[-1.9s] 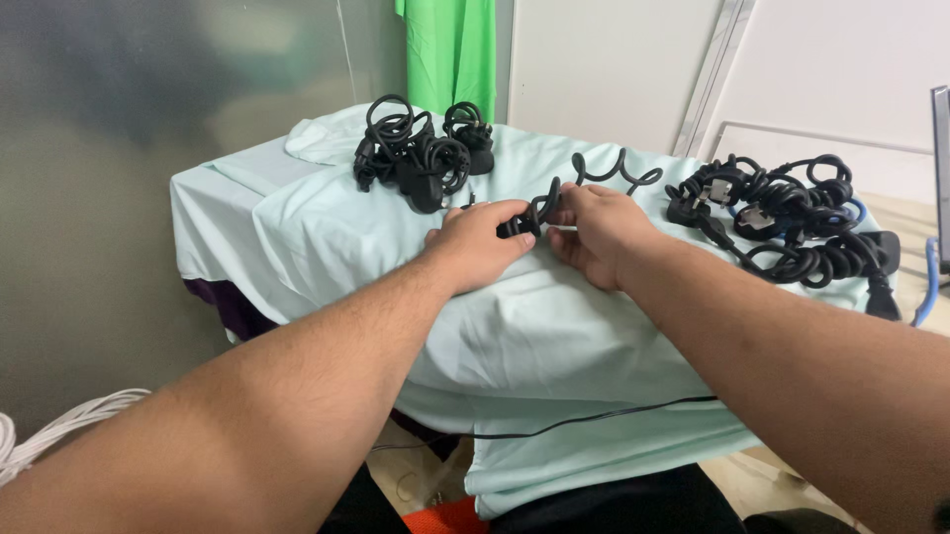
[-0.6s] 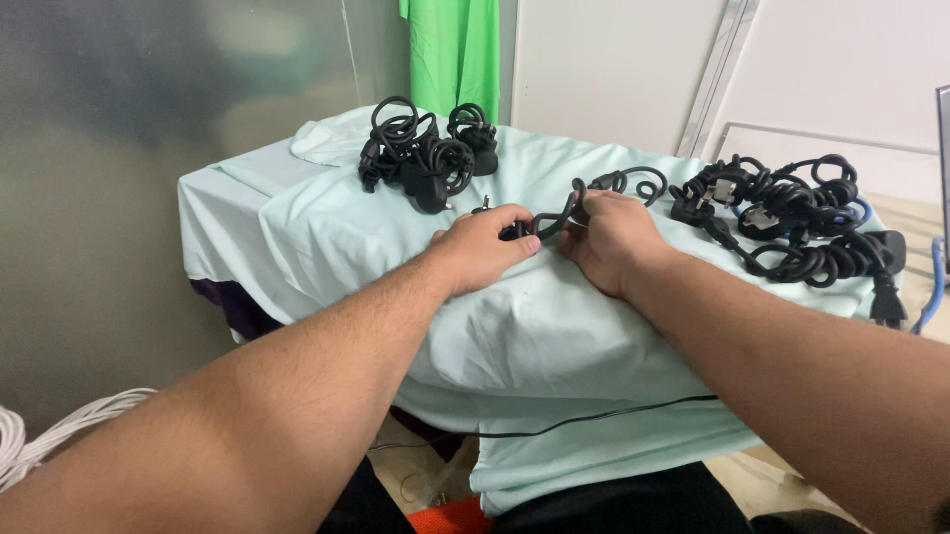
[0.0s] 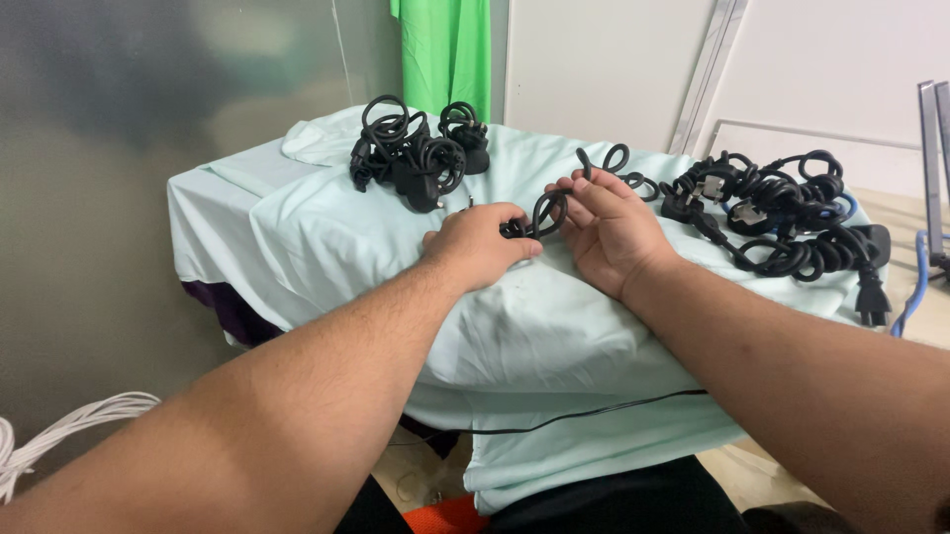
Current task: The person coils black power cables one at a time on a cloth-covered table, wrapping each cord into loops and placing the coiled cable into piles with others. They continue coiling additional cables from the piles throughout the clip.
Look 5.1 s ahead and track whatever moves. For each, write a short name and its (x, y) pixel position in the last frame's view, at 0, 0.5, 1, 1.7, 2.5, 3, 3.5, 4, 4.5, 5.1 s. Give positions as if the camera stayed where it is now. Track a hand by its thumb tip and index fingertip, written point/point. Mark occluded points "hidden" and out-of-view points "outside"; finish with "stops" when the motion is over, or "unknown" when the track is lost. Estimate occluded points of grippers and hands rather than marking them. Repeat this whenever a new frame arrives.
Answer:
black power cable with three-pin plug: (546, 214) (540, 207) (538, 201) (534, 195) (544, 202) (549, 227) (545, 217) (522, 194) (533, 191) (549, 215)
small white cable tie: (580, 213) (582, 211) (554, 228) hidden hidden hidden hidden hidden hidden hidden
left hand: (541, 252)/(525, 228) (524, 229)/(501, 213) (530, 228)/(514, 221) (512, 226)/(506, 217) (520, 221)/(529, 213) (538, 247)/(518, 247) (509, 221)/(506, 216) (482, 203)/(484, 204) (498, 216)/(500, 202) (510, 254)/(518, 224)
right hand: (578, 182)/(580, 178) (587, 196)/(597, 189) (551, 201)/(546, 204) (565, 187)/(559, 197) (557, 197)/(548, 205) (565, 198)/(556, 201) (581, 195)/(583, 189) (583, 188)/(576, 186) (534, 217)/(536, 222) (589, 187)/(588, 182)

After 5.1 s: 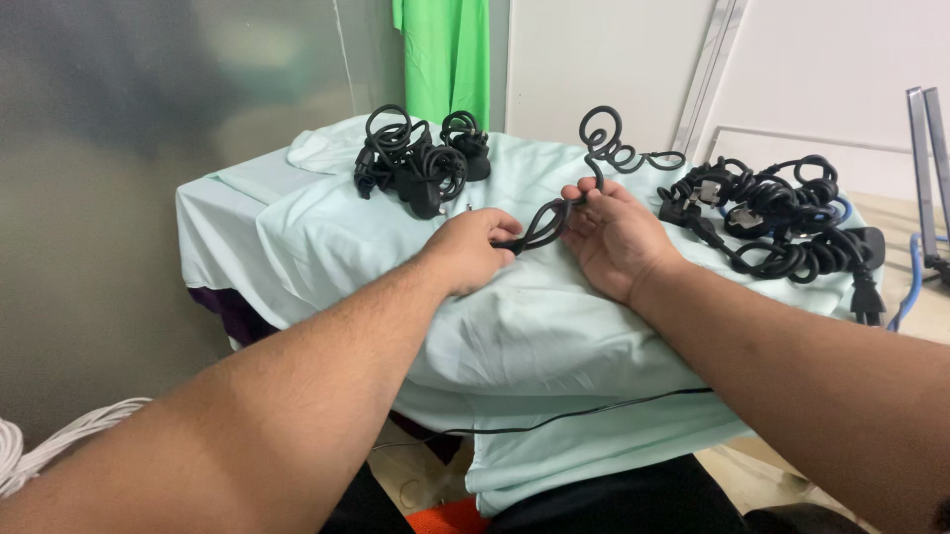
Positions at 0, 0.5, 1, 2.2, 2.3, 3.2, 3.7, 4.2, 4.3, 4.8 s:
black power cable with three-pin plug: (549, 220) (543, 216) (524, 189) (549, 192) (548, 193) (528, 214) (510, 223) (513, 210) (511, 222) (524, 220)
left hand: (511, 258)/(519, 228) (494, 240)/(499, 222) (492, 226)/(500, 215) (529, 236)/(494, 213) (523, 225)/(491, 205) (512, 224)/(504, 211) (486, 226)/(502, 212) (496, 220)/(502, 206) (497, 212)/(501, 202) (512, 216)/(513, 204)
right hand: (588, 191)/(587, 187) (587, 183)/(584, 178) (573, 197)/(570, 201) (563, 201)/(549, 207) (566, 201)/(557, 211) (558, 205)/(567, 200) (534, 247)/(528, 227) (560, 192)/(549, 185) (541, 210)/(530, 203) (528, 183)/(518, 188)

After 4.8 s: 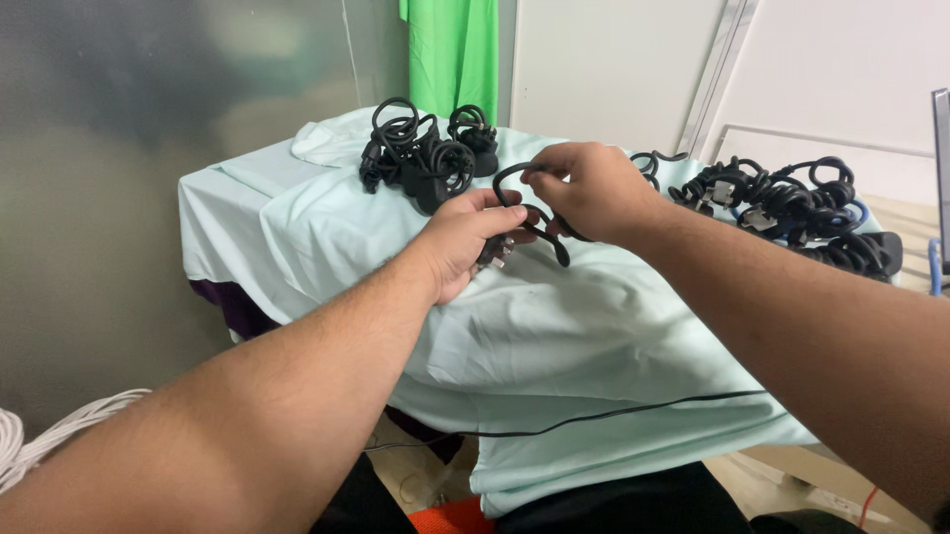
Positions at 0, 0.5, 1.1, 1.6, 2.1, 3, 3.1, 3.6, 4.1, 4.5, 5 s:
black power cable with three-pin plug: (531, 217) (530, 222) (523, 236) (531, 247) (530, 244) (540, 246) (539, 248) (541, 245) (537, 240) (542, 241) (529, 228)
left hand: (520, 212)/(521, 201) (508, 204)/(508, 208) (513, 227)/(514, 205) (510, 228)/(521, 214) (505, 218)/(521, 217) (563, 239)/(538, 244) (560, 240)/(541, 242) (531, 251)/(533, 235) (524, 244)/(545, 225) (542, 243)/(554, 250) (513, 224)/(519, 205)
right hand: (537, 179)/(527, 184) (543, 173)/(540, 200) (556, 219)/(495, 190) (546, 248)/(515, 212) (535, 255)/(517, 204) (540, 242)/(536, 240) (539, 241)/(533, 238) (561, 216)/(553, 220) (561, 217)/(543, 211) (567, 200)/(554, 213) (545, 235)/(540, 233)

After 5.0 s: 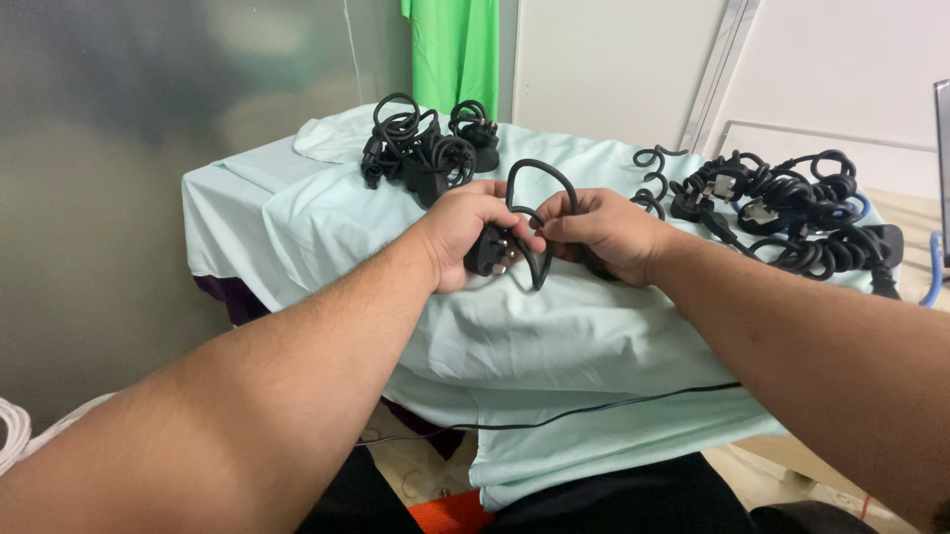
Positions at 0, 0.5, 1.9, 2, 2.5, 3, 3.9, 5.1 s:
black power cable with three-pin plug: (528, 223) (537, 222) (482, 166) (486, 176) (491, 185) (493, 212) (508, 212) (495, 181)
left hand: (512, 219)/(518, 200) (537, 169)/(550, 226) (459, 136)/(459, 156) (470, 147)/(477, 160) (477, 152)/(482, 158) (494, 164)/(515, 171) (493, 182)/(516, 186) (477, 142)/(477, 158)
right hand: (544, 230)/(539, 228) (561, 210)/(557, 213) (558, 208)/(564, 215) (551, 228)/(557, 233) (550, 255)/(564, 266) (524, 287)/(551, 293) (547, 165)/(508, 183) (577, 170)/(559, 180)

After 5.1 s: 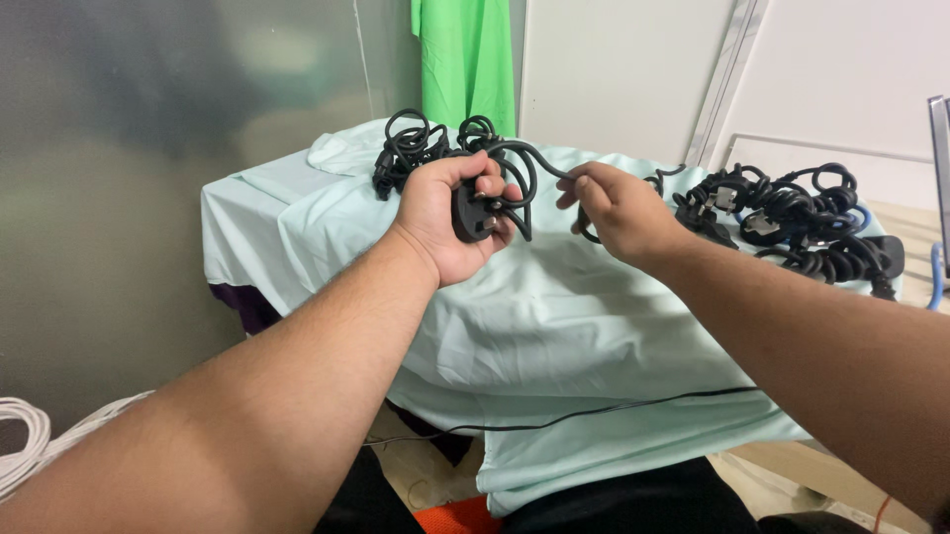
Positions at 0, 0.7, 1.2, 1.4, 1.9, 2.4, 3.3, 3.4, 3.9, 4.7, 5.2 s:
black power cable with three-pin plug: (502, 193) (496, 227) (521, 237) (520, 231) (529, 248) (504, 194) (506, 208) (502, 208) (516, 239) (528, 243) (496, 191)
left hand: (483, 156)/(484, 172) (492, 169)/(504, 174) (535, 189)/(540, 205) (524, 192)/(520, 207) (528, 200)/(531, 216) (488, 160)/(489, 176) (511, 160)/(524, 164) (507, 158)/(520, 162) (521, 204)/(528, 219) (529, 213)/(538, 223) (476, 164)/(491, 171)
right hand: (582, 182)/(564, 192) (558, 252)/(530, 240) (540, 196)/(539, 171) (549, 176)/(522, 198) (538, 190)/(531, 208) (594, 176)/(568, 166) (543, 250)/(558, 254) (537, 266)/(549, 269) (541, 231)/(541, 206) (541, 196)/(523, 215) (597, 188)/(572, 196)

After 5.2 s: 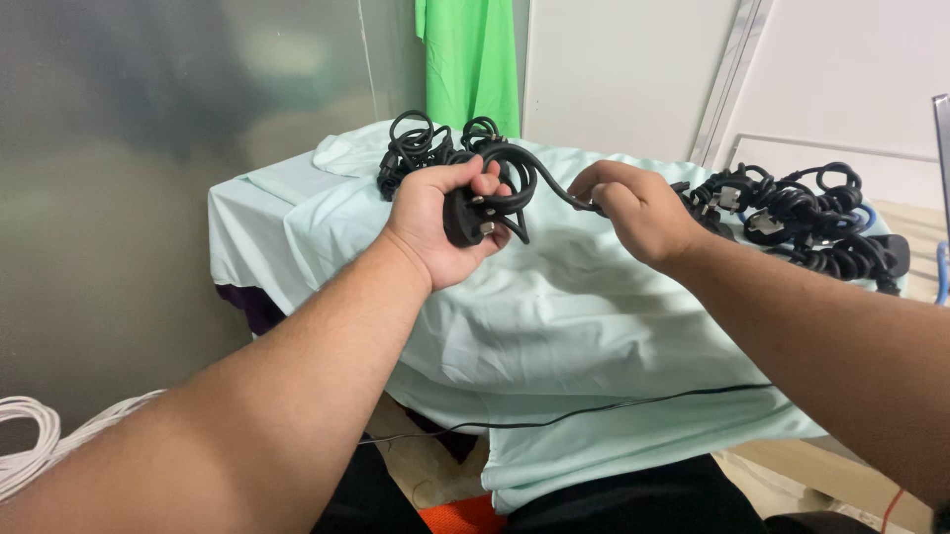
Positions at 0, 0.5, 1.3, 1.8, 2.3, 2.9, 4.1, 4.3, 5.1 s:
black power cable with three-pin plug: (499, 190) (499, 194) (509, 238) (522, 248) (528, 248) (504, 195) (501, 211) (501, 222) (535, 248)
left hand: (480, 163)/(494, 170) (485, 157)/(500, 169) (513, 208)/(519, 230) (511, 220)/(527, 226) (536, 212)/(538, 234) (487, 158)/(491, 193) (497, 177)/(503, 195) (509, 180)/(511, 199) (537, 200)/(525, 230)
right hand: (600, 186)/(575, 195) (545, 212)/(579, 225) (538, 225)/(537, 186) (531, 217)/(519, 221) (534, 203)/(529, 213) (586, 181)/(583, 198) (554, 246)/(545, 243) (544, 250)/(536, 246) (535, 209)/(525, 221)

